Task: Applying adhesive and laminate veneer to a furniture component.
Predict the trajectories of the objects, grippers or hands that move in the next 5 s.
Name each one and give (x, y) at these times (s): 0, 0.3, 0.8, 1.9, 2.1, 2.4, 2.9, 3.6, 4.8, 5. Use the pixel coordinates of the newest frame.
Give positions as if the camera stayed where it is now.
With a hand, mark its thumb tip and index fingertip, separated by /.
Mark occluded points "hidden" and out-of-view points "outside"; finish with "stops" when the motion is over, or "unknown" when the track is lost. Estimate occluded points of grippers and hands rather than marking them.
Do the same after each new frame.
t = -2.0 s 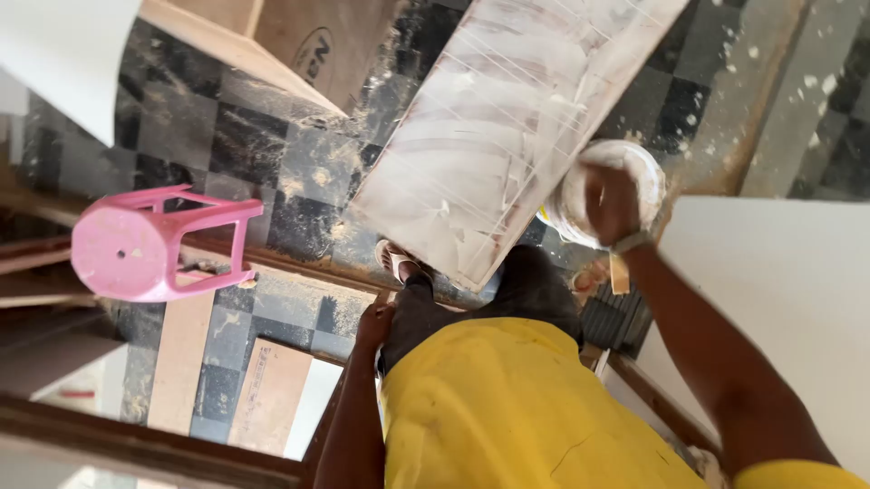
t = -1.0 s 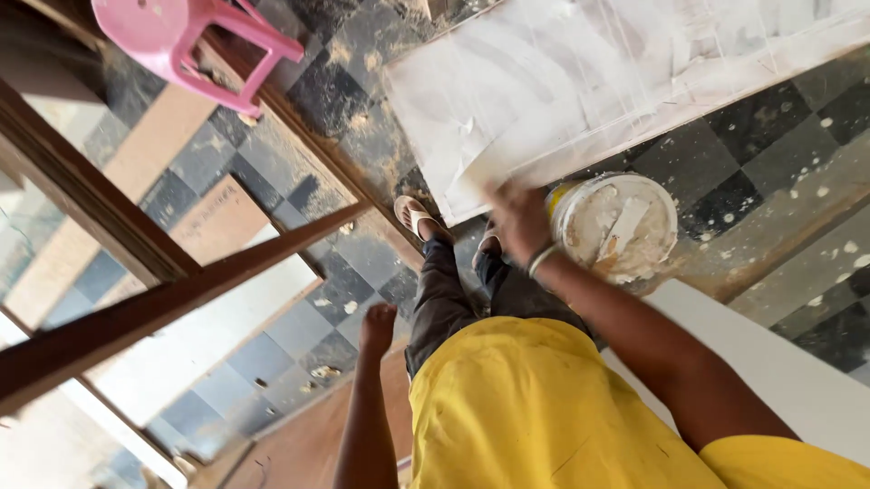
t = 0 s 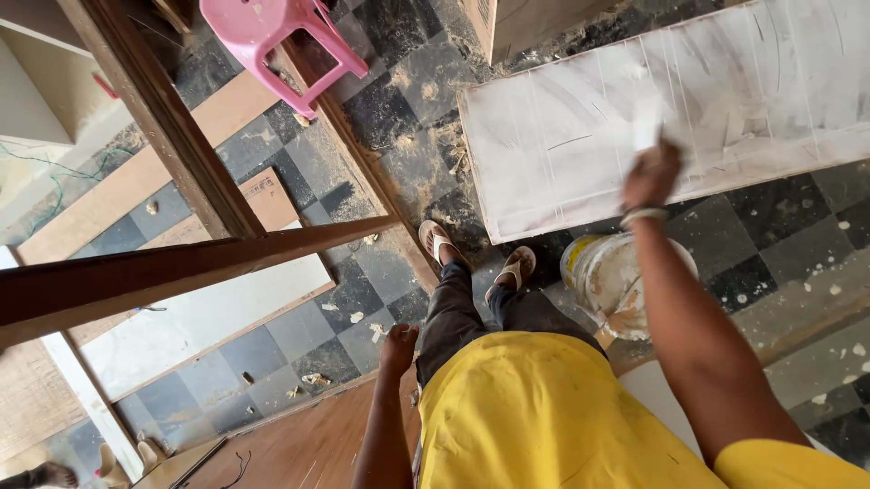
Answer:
small white glue spreader card: (648, 126) (544, 137) (712, 139) (573, 98) (680, 138) (518, 38) (495, 50) (590, 36) (724, 7) outside
left hand: (415, 326)/(407, 327) (407, 319)/(395, 320) (390, 256)/(389, 265) (369, 126)/(362, 129) (379, 90)/(372, 91) (375, 5)/(368, 13) outside outside outside outside
right hand: (644, 154)/(662, 130) (544, 170)/(539, 153) (687, 165)/(706, 146) (543, 128)/(550, 108) (645, 148)/(668, 138) (517, 72)/(523, 53) (509, 84)/(512, 65) (573, 67)/(585, 64) (688, 39)/(721, 19) (674, 26)/(685, 6)

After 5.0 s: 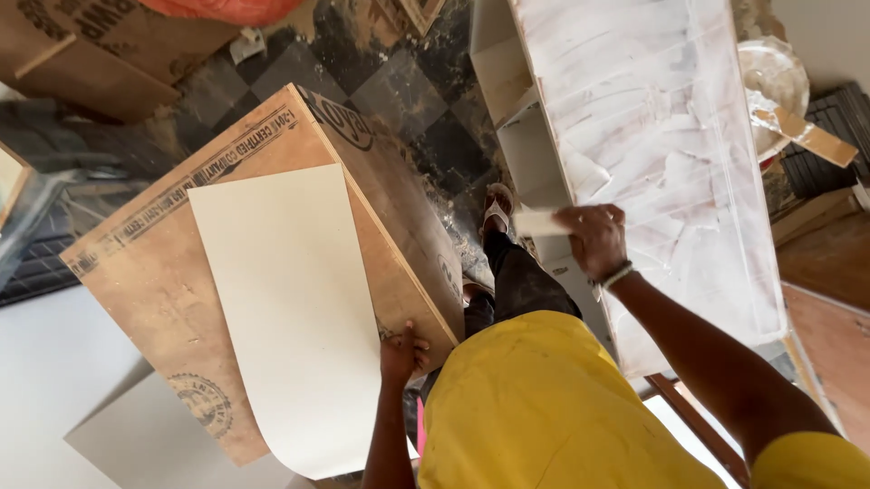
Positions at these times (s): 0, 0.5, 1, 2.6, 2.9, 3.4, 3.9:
small white glue spreader card: (540, 223) (551, 157) (589, 219) (709, 344) (813, 403) outside outside
right hand: (583, 213)/(563, 206) (602, 158)/(585, 153) (629, 228)/(612, 217) (733, 371)/(719, 353) (818, 434)/(811, 418) outside outside

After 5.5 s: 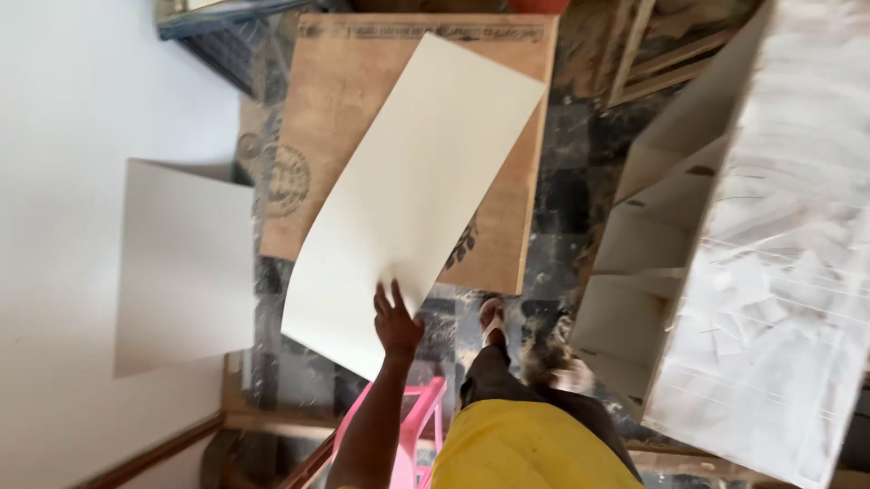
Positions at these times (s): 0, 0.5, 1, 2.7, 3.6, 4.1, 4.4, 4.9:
long cream laminate sheet: (401, 204) (381, 220) (325, 154) hidden hidden (530, 439) (509, 439) (494, 421)
left hand: (417, 318)/(390, 279) (387, 306)/(367, 271) (269, 102)/(261, 91) unknown

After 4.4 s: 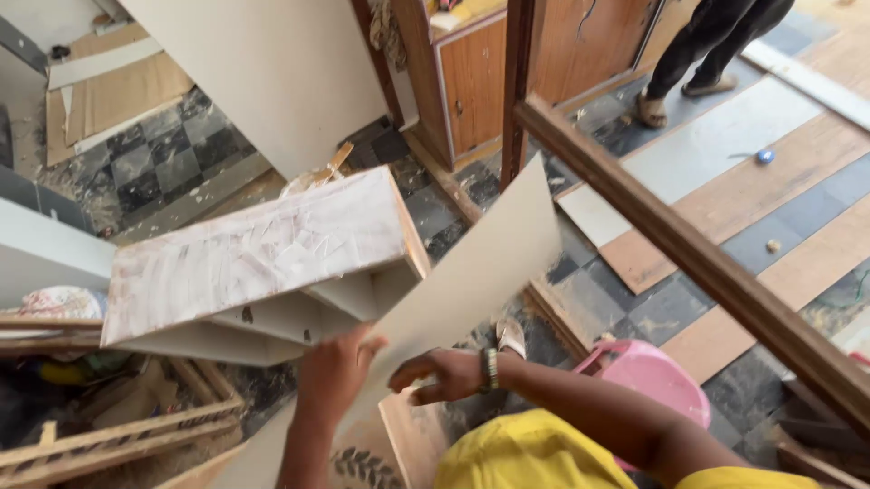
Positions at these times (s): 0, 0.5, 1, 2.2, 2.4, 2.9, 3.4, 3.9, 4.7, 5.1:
long cream laminate sheet: (401, 346) (376, 368) (498, 348) (538, 327) (520, 365) (438, 389) (418, 335) (494, 142) (424, 228) (534, 134)
left hand: (388, 345)/(380, 332) (376, 329)/(354, 317) (466, 389)/(450, 383) (472, 380)/(470, 361) (442, 401)/(444, 378) (412, 393)/(409, 383) (393, 322)/(401, 309) (353, 328)/(341, 272) (301, 227)/(287, 188) (258, 239)/(239, 208)
right hand: (416, 402)/(397, 392) (485, 346)/(471, 314) (536, 252)/(531, 226) (500, 374)/(480, 328) (495, 377)/(499, 364) (437, 400)/(436, 392) (436, 349)/(420, 329) (514, 231)/(508, 214) (461, 275)/(465, 247) (573, 218)/(550, 216)

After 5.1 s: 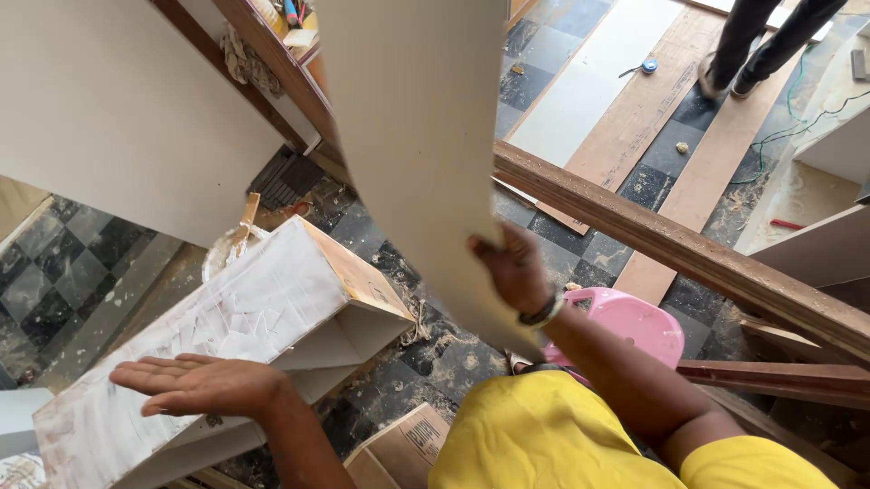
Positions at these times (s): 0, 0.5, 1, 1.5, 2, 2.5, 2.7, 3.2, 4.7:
long cream laminate sheet: (421, 170) (400, 174) (343, 187) (369, 199) (203, 220) (243, 238) (263, 240) (321, 331) (299, 397)
left hand: (169, 396)/(136, 363) (196, 375)/(167, 335) (300, 313)/(314, 311) (165, 417)/(137, 396) (197, 422)/(171, 410) (197, 402)/(164, 379) (389, 331)/(320, 309) (344, 352)/(357, 344) outside
right hand: (492, 243)/(469, 246) (478, 249)/(466, 242) (498, 234)/(475, 223) (438, 253)/(430, 258) (392, 289)/(383, 292) (431, 297)/(427, 293) (412, 310)/(402, 293) (418, 376)/(392, 367) (460, 302)/(432, 275)

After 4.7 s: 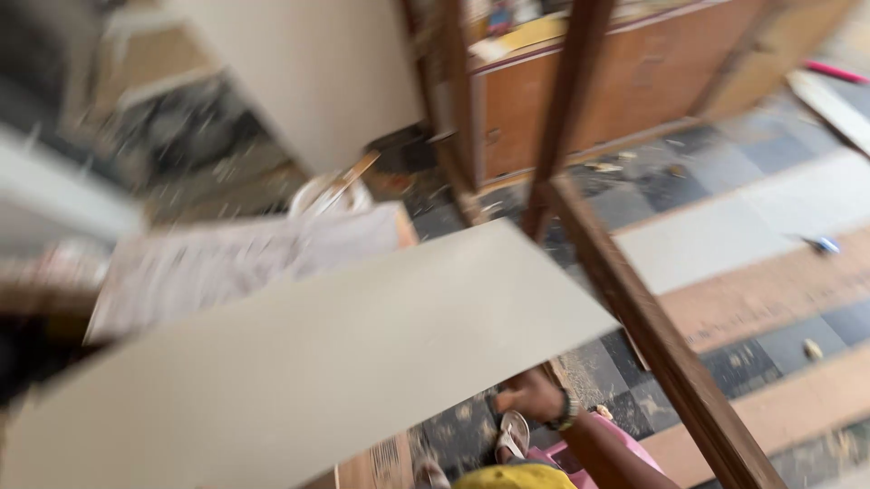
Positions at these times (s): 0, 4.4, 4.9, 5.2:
long cream laminate sheet: (306, 374) (249, 267) (253, 268) (259, 265)
left hand: (252, 456)/(222, 444) (93, 343)/(86, 320) stops

